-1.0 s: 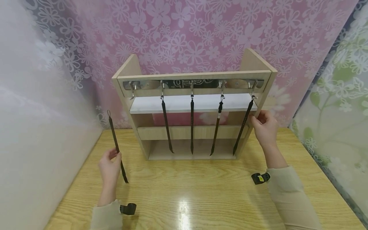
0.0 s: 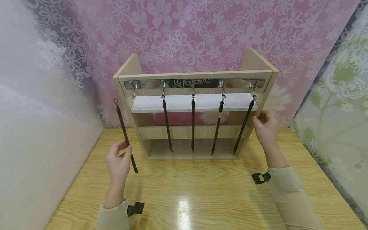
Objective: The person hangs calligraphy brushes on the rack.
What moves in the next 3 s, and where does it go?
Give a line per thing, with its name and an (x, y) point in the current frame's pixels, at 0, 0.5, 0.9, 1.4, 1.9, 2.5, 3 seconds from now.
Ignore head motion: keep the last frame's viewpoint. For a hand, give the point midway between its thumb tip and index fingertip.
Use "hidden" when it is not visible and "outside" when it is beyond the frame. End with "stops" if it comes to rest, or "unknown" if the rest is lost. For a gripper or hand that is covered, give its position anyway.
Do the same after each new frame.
dark calligraphy brush: (127, 140) (138, 139) (138, 138) (140, 137) (141, 135) (143, 130) (143, 130)
left hand: (133, 143) (143, 143) (144, 140) (145, 140) (147, 137) (148, 133) (148, 132)

